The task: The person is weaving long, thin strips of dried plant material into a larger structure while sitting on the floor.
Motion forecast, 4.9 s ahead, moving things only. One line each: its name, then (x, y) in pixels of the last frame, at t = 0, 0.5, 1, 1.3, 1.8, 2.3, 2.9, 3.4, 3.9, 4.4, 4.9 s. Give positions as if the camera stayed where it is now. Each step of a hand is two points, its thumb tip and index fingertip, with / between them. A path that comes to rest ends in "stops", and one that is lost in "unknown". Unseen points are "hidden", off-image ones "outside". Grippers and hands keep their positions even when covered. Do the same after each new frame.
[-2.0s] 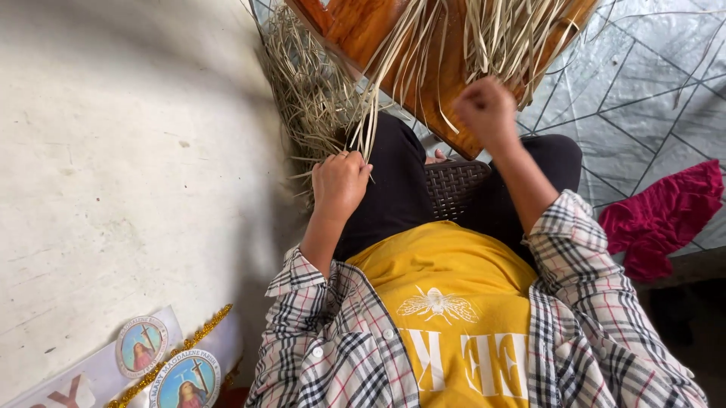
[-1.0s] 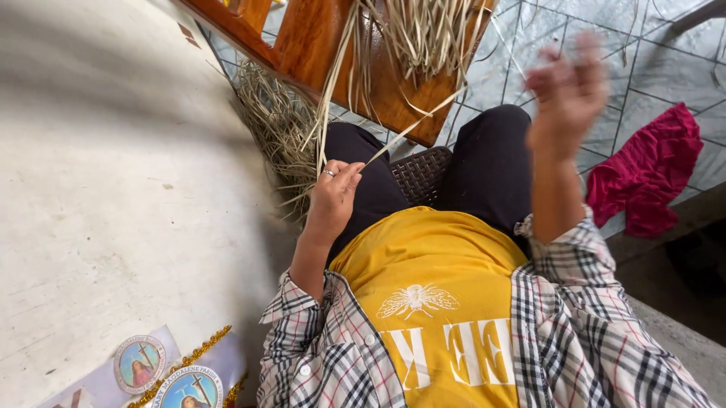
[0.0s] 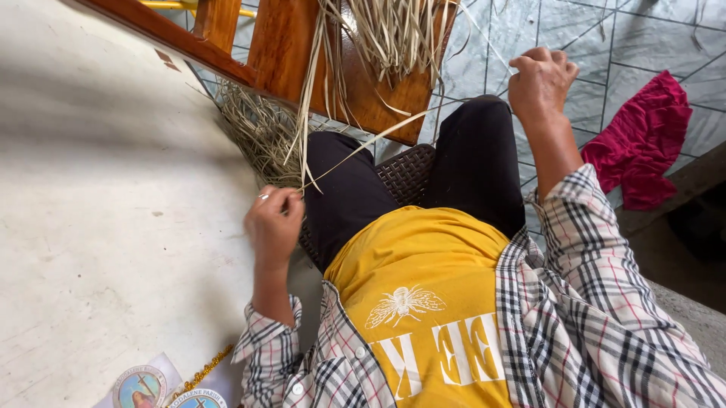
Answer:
single dried leaf strip: (378, 137) (375, 132) (376, 180) (370, 177) (412, 131) (348, 197) (328, 191) (373, 95) (382, 98) (362, 115) (405, 148)
left hand: (294, 196)/(299, 194) (302, 177)/(306, 175) (363, 191)/(367, 188) (327, 188)/(328, 188) (295, 196)/(303, 195) (274, 149)/(286, 147) (228, 167)/(239, 163) (321, 114)/(296, 85) (343, 104)/(322, 77) (286, 133)/(259, 106) (400, 163)/(402, 170)
right hand: (513, 76)/(503, 69) (430, 139)/(428, 142) (385, 180)/(387, 179) (411, 171)/(414, 173) (444, 141)/(450, 142) (401, 221)/(402, 222) (414, 203)/(407, 203) (442, 152)/(443, 146) (447, 153)/(448, 145) (439, 157)/(440, 152) (428, 160)/(420, 146)

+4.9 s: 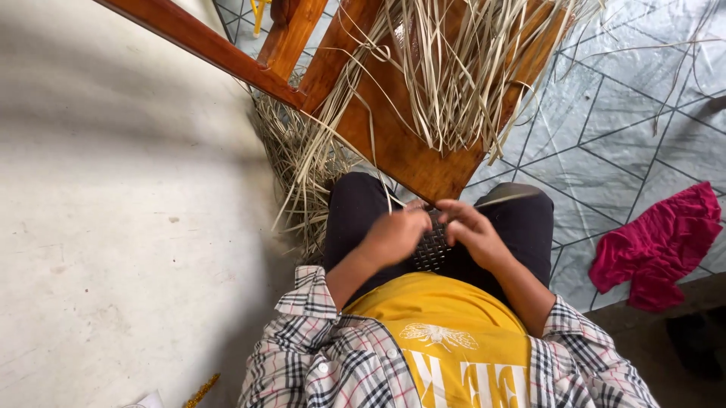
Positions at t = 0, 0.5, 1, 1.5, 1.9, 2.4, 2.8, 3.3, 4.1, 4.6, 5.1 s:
single dried leaf strip: (429, 207) (378, 186) (437, 225) (465, 220) (460, 163) (434, 168) (409, 173) (371, 179) (364, 215) (367, 222) (365, 226)
knotted bundle of dried strips: (357, 65) (357, 65) (374, 26) (368, 22) (319, 75) (292, 114) (178, 256) (228, 233) (217, 247) (222, 249) (228, 244)
left hand: (422, 224)/(422, 230) (378, 139)/(380, 143) (357, 63)/(361, 60) (352, 53)/(344, 34) (316, 91)/(308, 88) (291, 145)/(281, 127) (188, 239)/(156, 224) (283, 198)/(262, 170) (272, 203)/(252, 184) (283, 201)/(260, 180) (289, 198)/(264, 180)
right hand: (450, 224)/(443, 207) (466, 203)/(461, 190) (474, 188)/(468, 183) (480, 200)/(474, 200) (459, 180)/(459, 176) (391, 135)/(395, 132) (404, 126)/(406, 127) (381, 191)/(375, 181) (380, 214)/(381, 213) (377, 221)/(381, 223) (376, 226)/(379, 228)

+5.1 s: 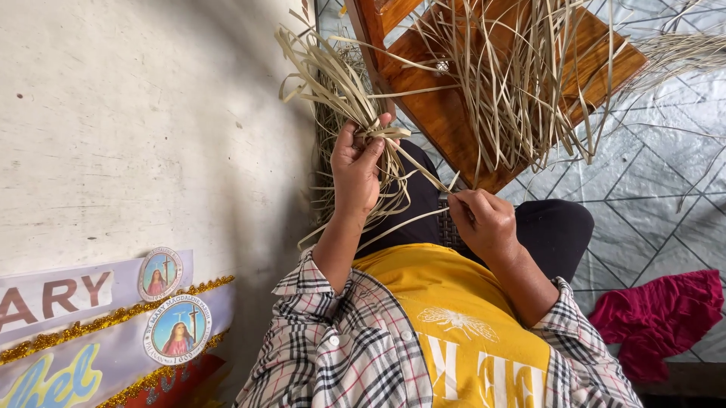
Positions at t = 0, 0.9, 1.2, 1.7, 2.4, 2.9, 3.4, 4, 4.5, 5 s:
knotted bundle of dried strips: (371, 131) (434, 165) (446, 160) (451, 180) (449, 189) (460, 178) (458, 174) (442, 187) (451, 194) (482, 193)
left hand: (382, 140)/(367, 114) (436, 176)/(433, 153) (440, 179)/(444, 154) (452, 194)/(460, 175) (439, 204)/(465, 187) (439, 197)/(436, 144) (440, 189)/(440, 151) (421, 166)/(423, 182) (432, 190)/(442, 188) (438, 199)/(436, 205)
right hand: (452, 194)/(456, 197) (451, 177)/(455, 175) (448, 157)/(458, 142) (597, 80)/(595, 89) (454, 147)/(458, 159) (530, 105)/(524, 111) (447, 175)/(463, 190) (477, 184)/(475, 182) (444, 217)/(441, 216) (449, 199)/(446, 193)

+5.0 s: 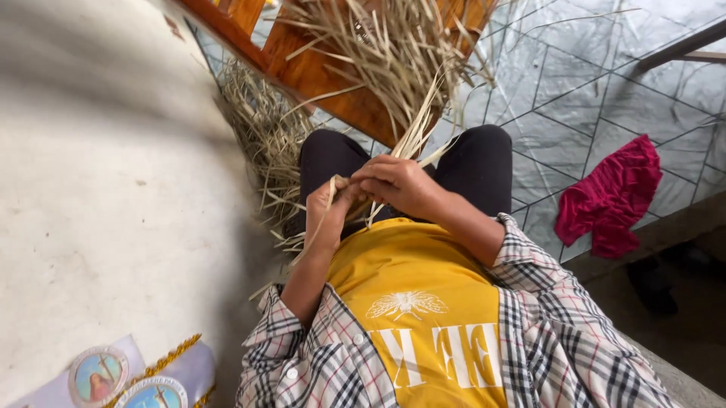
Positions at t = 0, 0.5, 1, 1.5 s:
knotted bundle of dried strips: (394, 162) (373, 179) (358, 180) (353, 186)
left hand: (358, 184)/(360, 191) (354, 196)/(351, 195) (338, 193)/(342, 199) (312, 197)/(310, 205)
right hand: (363, 183)/(358, 178) (357, 201)/(358, 202) (351, 202)/(347, 197) (366, 206)/(372, 207)

